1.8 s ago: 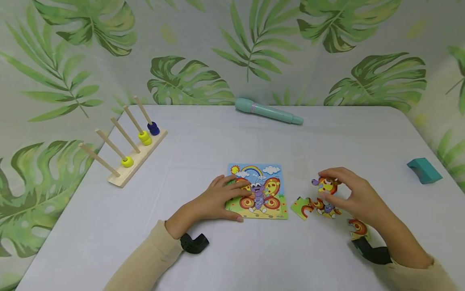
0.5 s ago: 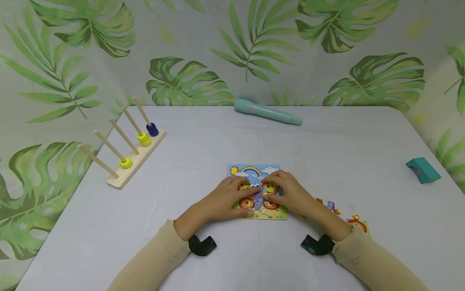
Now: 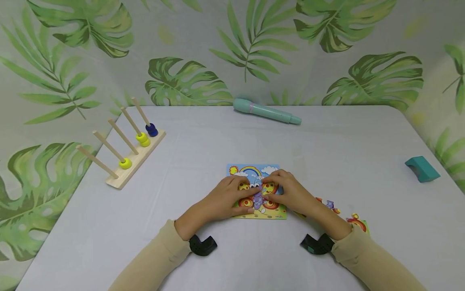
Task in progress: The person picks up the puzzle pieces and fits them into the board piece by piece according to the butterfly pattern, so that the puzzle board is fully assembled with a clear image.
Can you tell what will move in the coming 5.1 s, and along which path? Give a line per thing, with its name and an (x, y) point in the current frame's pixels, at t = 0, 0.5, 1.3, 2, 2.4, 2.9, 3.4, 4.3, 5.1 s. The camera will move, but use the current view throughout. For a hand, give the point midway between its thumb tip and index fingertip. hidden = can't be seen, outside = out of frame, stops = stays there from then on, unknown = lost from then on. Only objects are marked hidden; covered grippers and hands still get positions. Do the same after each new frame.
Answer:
left hand: (259, 200) (259, 199) (258, 198) (235, 198) (235, 198) unknown
right hand: (265, 189) (273, 186) (272, 184) (273, 184) (286, 175) (305, 195) (303, 204) stops

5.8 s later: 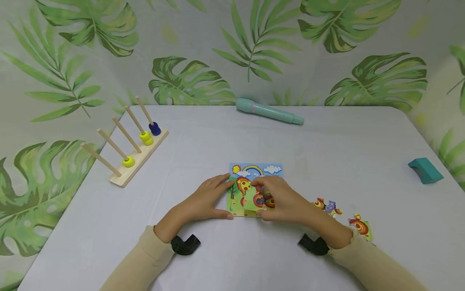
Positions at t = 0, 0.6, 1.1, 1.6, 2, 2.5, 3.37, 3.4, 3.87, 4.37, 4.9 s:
green corner puzzle piece: (253, 201) (238, 201) stops
left hand: (237, 197) (237, 197) (238, 207) stops
right hand: (258, 198) (245, 200) (243, 199) (244, 198) (244, 199) (244, 198) (265, 191) (269, 190) (330, 197) (330, 203) (329, 208)

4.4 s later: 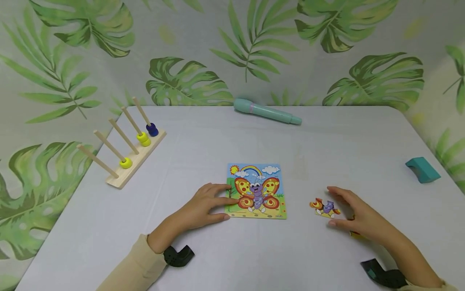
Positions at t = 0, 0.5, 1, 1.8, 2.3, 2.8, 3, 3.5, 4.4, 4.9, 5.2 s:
purple butterfly body puzzle piece: (327, 208) (327, 208) (327, 208) (270, 203) (255, 204) stops
right hand: (328, 203) (327, 208) (327, 209) (272, 204) (257, 204) (256, 204) (257, 204) (258, 199) (289, 194) (360, 211) (364, 221)

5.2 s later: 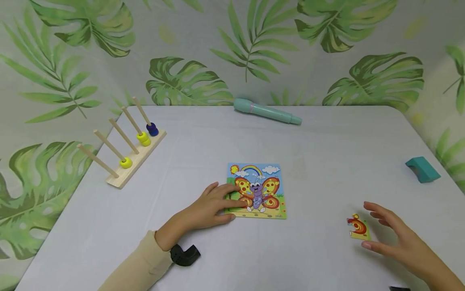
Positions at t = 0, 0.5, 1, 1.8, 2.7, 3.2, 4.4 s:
red wing corner puzzle piece: (359, 227) (359, 227) (361, 229) (339, 213) (273, 203) stops
left hand: (244, 210) (244, 209) (243, 209) (243, 209) (245, 210) (263, 218) (237, 189)
right hand: (364, 221) (357, 223) (356, 227) (334, 215) (270, 205) (269, 205) (275, 194)

